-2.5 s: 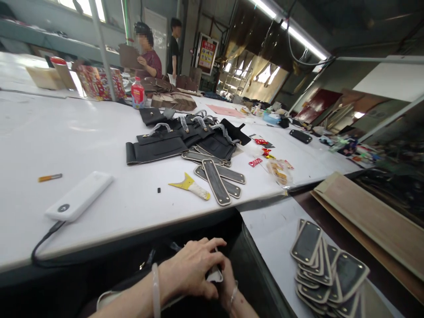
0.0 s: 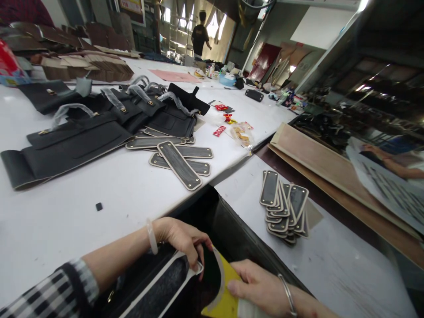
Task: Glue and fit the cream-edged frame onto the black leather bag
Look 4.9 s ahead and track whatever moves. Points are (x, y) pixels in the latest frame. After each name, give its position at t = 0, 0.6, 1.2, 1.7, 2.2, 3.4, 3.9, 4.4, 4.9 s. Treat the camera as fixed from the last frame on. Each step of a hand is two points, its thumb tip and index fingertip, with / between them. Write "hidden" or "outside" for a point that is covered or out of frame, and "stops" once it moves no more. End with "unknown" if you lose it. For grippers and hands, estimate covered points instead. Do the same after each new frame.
black leather bag with cream-edged base: (159, 290) (161, 287) (163, 285) (161, 285) (164, 280) outside outside (147, 316) outside
yellow notched scraper tool: (232, 296) (216, 286) (211, 288) (207, 285) (202, 281) (213, 259) (205, 253) (183, 231) (191, 228)
left hand: (193, 279)/(216, 260) (194, 276)/(215, 241) (196, 274)/(216, 240) (195, 272)/(215, 238) (191, 267)/(216, 234) (185, 249)/(194, 241) (185, 253)/(192, 246) unknown
right hand: (225, 285)/(224, 292) (209, 272)/(210, 278) (204, 270)/(202, 278) unknown

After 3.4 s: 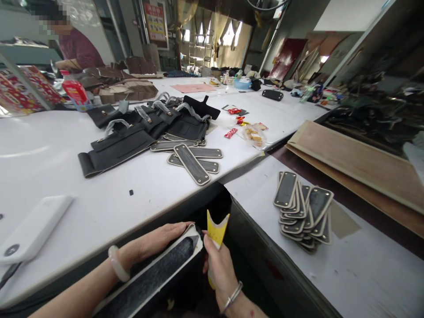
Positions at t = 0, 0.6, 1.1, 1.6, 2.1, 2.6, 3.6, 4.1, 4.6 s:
black leather bag with cream-edged base: (156, 276) (156, 282) (162, 281) (160, 282) (163, 278) (163, 276) (151, 289) (152, 285) (140, 304)
yellow notched scraper tool: (215, 243) (210, 239) (193, 221) (201, 219) (208, 227) (205, 227) (207, 233) (199, 227) (156, 252)
right hand: (208, 232)/(201, 235) (205, 229)/(192, 234) (189, 216)/(187, 222) (195, 219)/(197, 226) (199, 218)/(211, 222) (191, 215)/(203, 216) (195, 218)/(207, 224) (186, 217)/(200, 223) (138, 245)/(160, 242)

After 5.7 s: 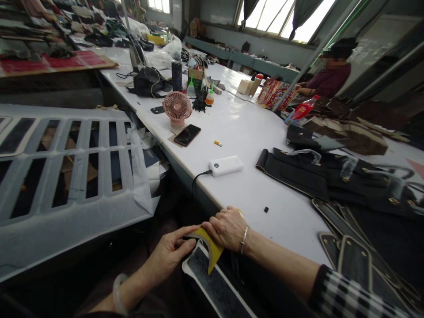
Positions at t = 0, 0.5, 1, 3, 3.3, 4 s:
black leather bag with cream-edged base: (219, 288) (221, 292) (229, 307) (232, 296) (231, 298) (235, 300)
yellow notched scraper tool: (213, 244) (217, 250) (216, 265) (180, 285) (180, 284) (180, 289)
left hand: (197, 240)/(201, 228) (198, 242)/(205, 233) (194, 228)/(207, 236) unknown
right hand: (204, 223)/(215, 230) (206, 227)/(217, 235) (213, 238)/(222, 250) (190, 267)/(165, 268) (186, 268)/(161, 268) (184, 267)/(155, 278)

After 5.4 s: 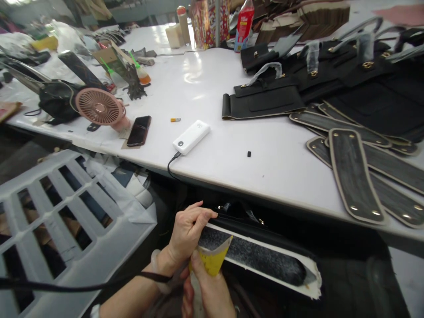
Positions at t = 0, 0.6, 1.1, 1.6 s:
black leather bag with cream-edged base: (257, 260) (240, 284) (239, 272) (245, 281)
yellow notched scraper tool: (209, 264) (294, 228) (286, 165) (287, 174)
left hand: (208, 210)/(218, 217) (184, 250)/(192, 218) stops
right hand: (194, 250)/(180, 275) (275, 201)/(270, 205) (280, 169)/(291, 155) (295, 197)/(296, 177)

